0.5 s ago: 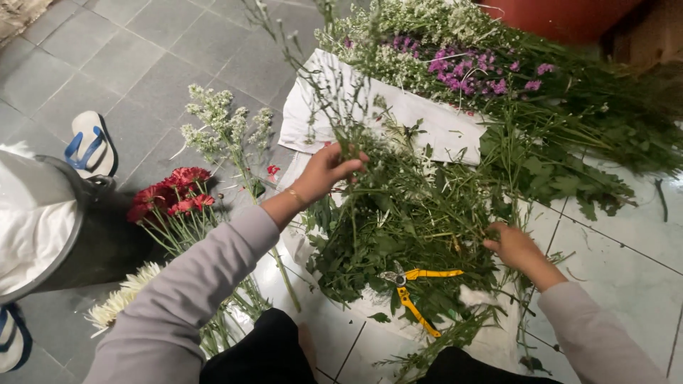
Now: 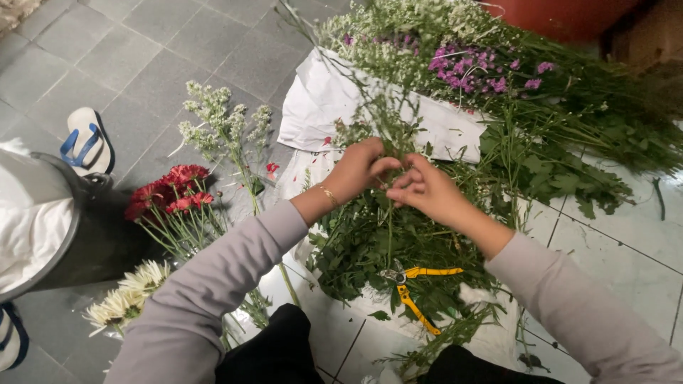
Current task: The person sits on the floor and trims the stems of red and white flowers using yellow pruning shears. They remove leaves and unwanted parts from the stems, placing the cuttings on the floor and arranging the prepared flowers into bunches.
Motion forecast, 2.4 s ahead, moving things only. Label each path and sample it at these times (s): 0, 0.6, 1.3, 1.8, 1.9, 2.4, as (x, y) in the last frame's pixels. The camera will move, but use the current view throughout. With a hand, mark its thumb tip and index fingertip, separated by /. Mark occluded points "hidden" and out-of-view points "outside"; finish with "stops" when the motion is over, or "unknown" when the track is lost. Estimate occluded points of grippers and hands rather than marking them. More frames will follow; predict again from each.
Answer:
long green stem with small white flowers: (386, 133) (412, 167) (423, 170) (475, 163) (506, 160) (582, 143)
left hand: (404, 162)/(385, 169) (367, 138)/(336, 110) (347, 93)/(347, 96) (247, 65)/(263, 66) (226, 62)/(243, 63) (298, 111)/(308, 121)
right hand: (392, 194)/(398, 165) (445, 217)/(447, 207) (463, 226)/(466, 217) (500, 231)/(499, 224) (516, 229)/(514, 223) (564, 210)/(561, 204)

